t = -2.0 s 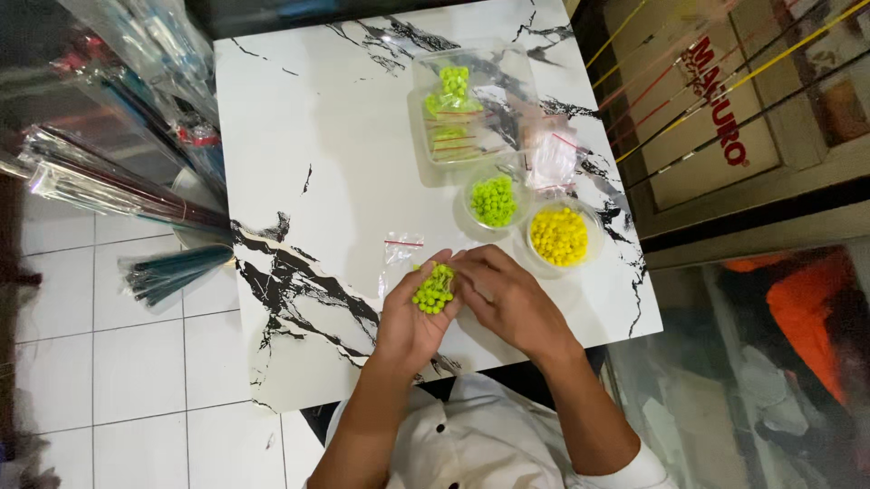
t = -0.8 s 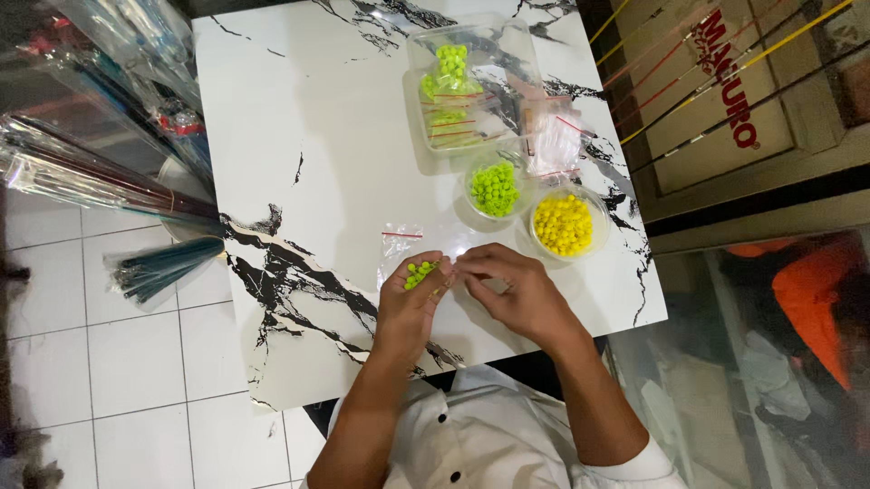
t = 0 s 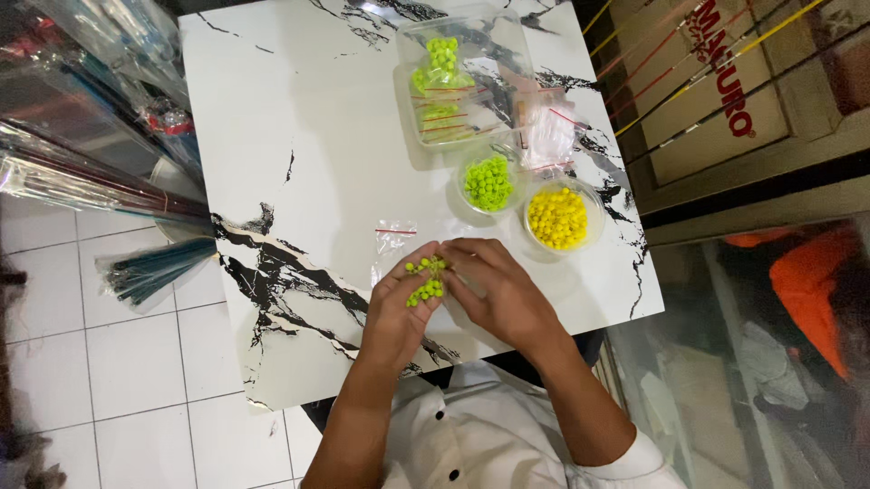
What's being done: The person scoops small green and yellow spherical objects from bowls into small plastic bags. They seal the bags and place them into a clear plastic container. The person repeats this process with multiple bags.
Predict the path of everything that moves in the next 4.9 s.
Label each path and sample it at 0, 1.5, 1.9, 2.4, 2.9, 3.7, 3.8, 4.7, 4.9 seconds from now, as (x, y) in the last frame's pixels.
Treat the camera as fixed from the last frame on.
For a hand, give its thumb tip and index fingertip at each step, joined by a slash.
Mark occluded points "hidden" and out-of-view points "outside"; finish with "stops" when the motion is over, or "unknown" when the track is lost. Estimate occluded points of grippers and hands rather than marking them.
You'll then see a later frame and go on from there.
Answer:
bunch of green beads with thin strings: (426, 281) (424, 272) (422, 272) (421, 273) (414, 274) (414, 270) (415, 269) (369, 273) (394, 276)
left hand: (424, 273)/(432, 246) (443, 270)/(439, 250) (440, 268)/(433, 251) (442, 271)/(432, 258) (437, 268)/(427, 255) (432, 268)/(423, 250) (433, 269)/(424, 250) (383, 263)/(373, 252) (388, 267)/(392, 249)
right hand: (447, 278)/(437, 255) (466, 266)/(457, 252) (475, 271)/(456, 257) (466, 278)/(453, 258) (464, 272)/(459, 258) (473, 273)/(463, 249) (462, 282)/(456, 251) (487, 259)/(475, 241) (480, 274)/(460, 255)

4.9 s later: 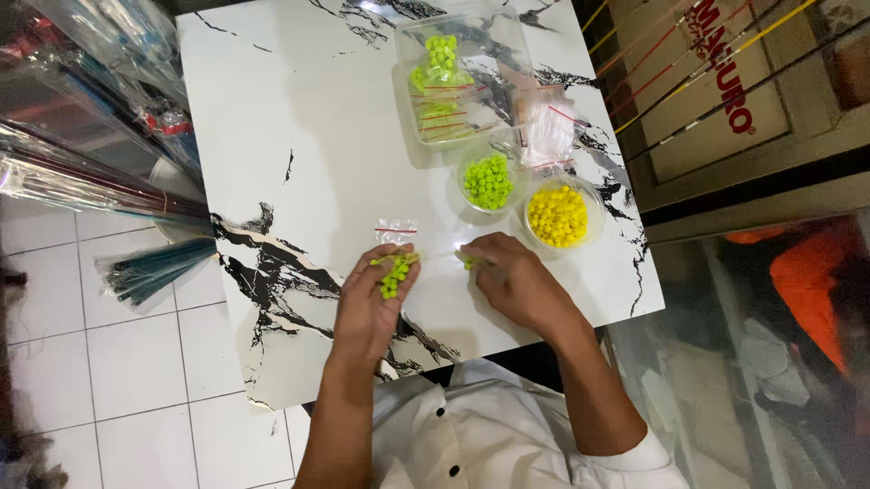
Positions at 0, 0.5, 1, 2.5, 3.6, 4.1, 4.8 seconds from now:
bunch of green beads with thin strings: (394, 273) (432, 267) (424, 267) (431, 285) (428, 270) (421, 268) (435, 268)
left hand: (388, 264)/(392, 246) (431, 269)/(440, 235) (445, 263)/(440, 242) (434, 272)/(441, 245) (446, 270)/(446, 245) (431, 263)/(433, 246) (454, 279)/(450, 247)
right hand: (480, 270)/(461, 251) (447, 282)/(440, 263) (453, 272)/(441, 253) (451, 281)/(430, 268) (449, 282)/(443, 268) (475, 268)/(465, 256) (471, 259)/(460, 244)

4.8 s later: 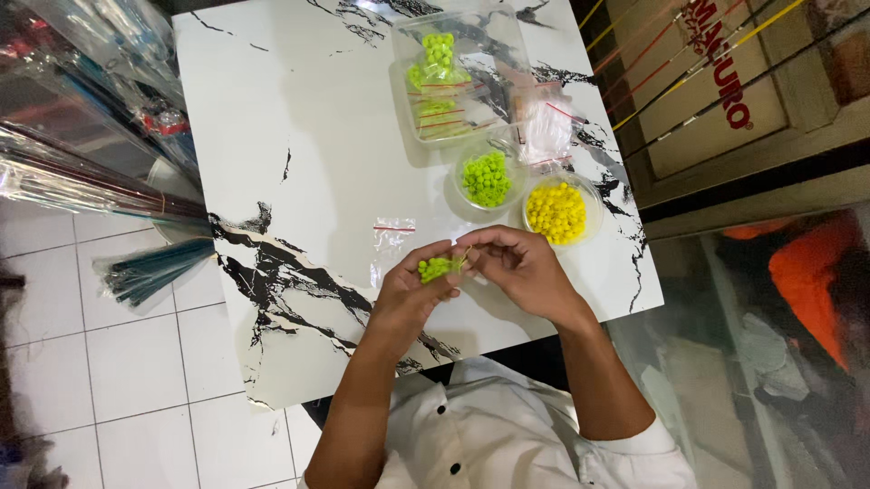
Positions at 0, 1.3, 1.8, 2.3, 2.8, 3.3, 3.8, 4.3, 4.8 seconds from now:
bunch of green beads with thin strings: (435, 268) (384, 283) (391, 282) (378, 283) (370, 281) (406, 284) (407, 273) (418, 257) (413, 264)
left hand: (454, 278)/(451, 246) (387, 263)/(396, 247) (392, 262)/(402, 247) (378, 260)/(388, 244) (368, 260)/(378, 242) (408, 264)/(424, 250) (384, 253)/(423, 239) (423, 267)/(425, 235) (430, 267)/(425, 246)
right hand: (472, 257)/(460, 243) (491, 242)/(481, 227) (478, 258)/(460, 237) (443, 272)/(440, 265) (475, 269)/(464, 240) (435, 272)/(418, 260) (449, 263)/(445, 249) (432, 281)/(417, 267) (448, 274)/(434, 264)

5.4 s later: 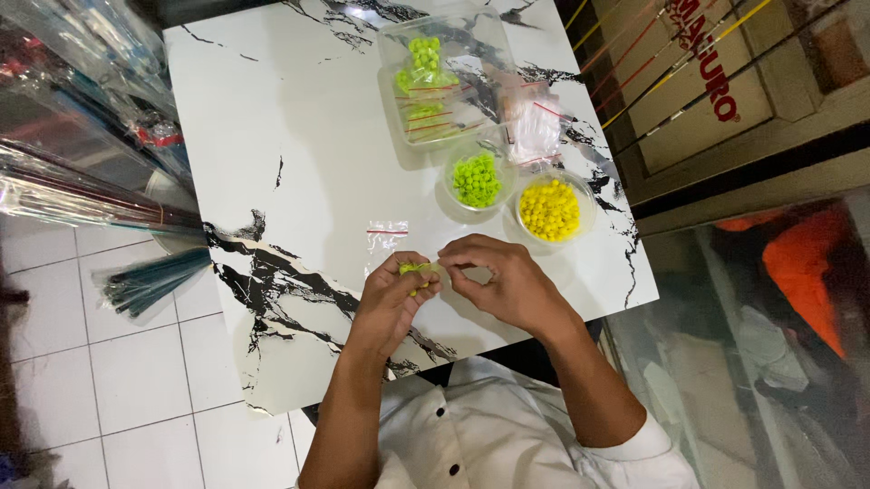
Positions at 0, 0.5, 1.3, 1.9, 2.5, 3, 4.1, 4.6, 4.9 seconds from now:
bunch of green beads with thin strings: (416, 273) (377, 273) (413, 273) (408, 271) (385, 274) (416, 270) (421, 268) (403, 272) (400, 272)
left hand: (429, 273)/(426, 262) (381, 264)/(381, 250) (412, 274)/(422, 239) (421, 269)/(423, 247) (381, 264)/(389, 242) (415, 269)/(426, 236) (438, 270)/(435, 247) (423, 268)/(423, 254) (395, 261)/(401, 244)
right hand: (448, 271)/(437, 267) (493, 245)/(480, 231) (427, 281)/(418, 266) (445, 274)/(433, 266) (485, 262)/(468, 249) (430, 279)/(419, 264) (447, 279)/(438, 267) (479, 256)/(472, 242) (491, 253)/(484, 239)

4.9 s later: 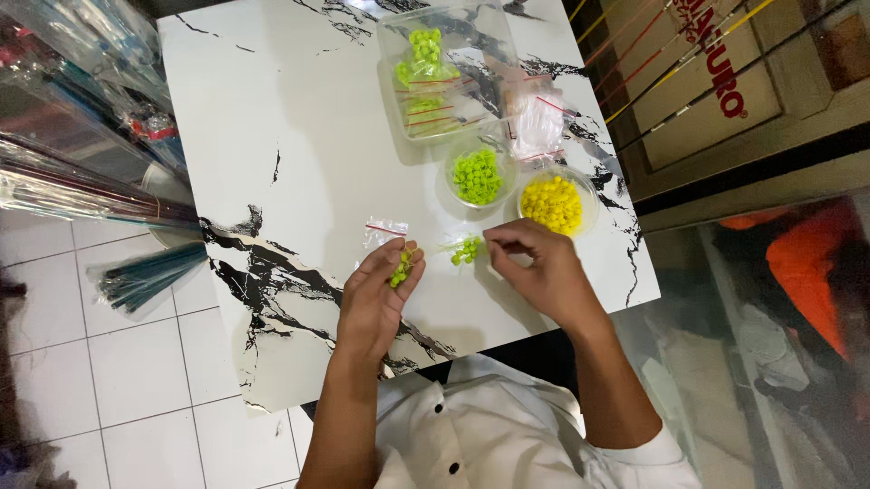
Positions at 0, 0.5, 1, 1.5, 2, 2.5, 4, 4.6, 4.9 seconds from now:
bunch of green beads with thin strings: (400, 269) (420, 264) (434, 272) (432, 263) (422, 262) (404, 273) (382, 280) stops
left hand: (394, 258)/(401, 241) (408, 275)/(425, 236) (431, 270)/(437, 244) (438, 264)/(438, 248) (420, 261)/(424, 249) (398, 269)/(403, 256) (399, 276)/(383, 266) (405, 276)/(383, 263) (399, 276)/(375, 264)
right hand: (492, 250)/(486, 236) (471, 261)/(455, 244) (446, 272)/(431, 259) (451, 267)/(443, 252) (465, 264)/(462, 248) (454, 273)/(454, 257) (409, 295)/(398, 279) (434, 282)/(425, 265) (469, 263)/(461, 244)

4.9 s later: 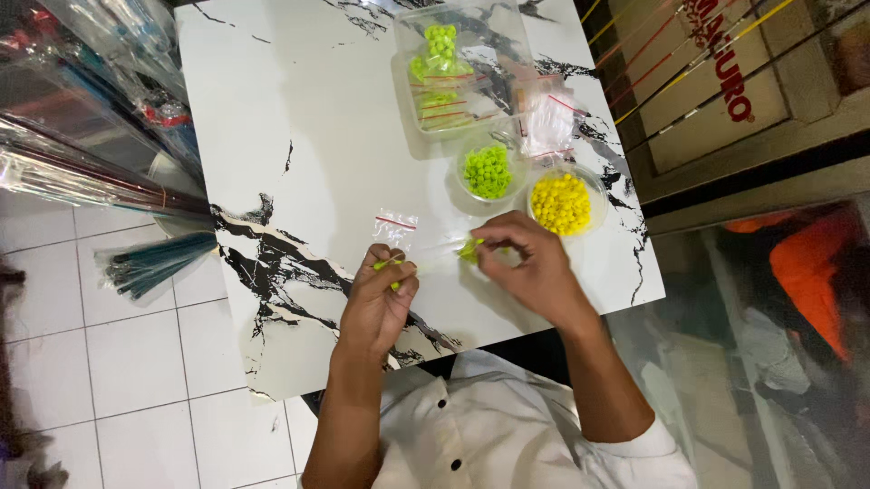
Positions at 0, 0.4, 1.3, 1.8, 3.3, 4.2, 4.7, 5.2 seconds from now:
bunch of green beads with thin strings: (390, 272) (418, 270) (408, 275) (387, 277) (430, 255) (433, 261) (428, 260) (381, 262)
left hand: (407, 268)/(384, 256) (408, 257)/(402, 253) (406, 264)/(390, 253) (383, 265)/(370, 258) (429, 260)/(440, 226) (426, 246)/(436, 237) (425, 247)/(435, 236) (375, 252)/(383, 240)
right hand: (478, 255)/(471, 236) (479, 257)/(465, 240) (465, 262)/(462, 249) (440, 267)/(424, 254) (450, 262)/(437, 251) (474, 261)/(467, 247) (487, 261)/(492, 243) (499, 258)/(503, 242)

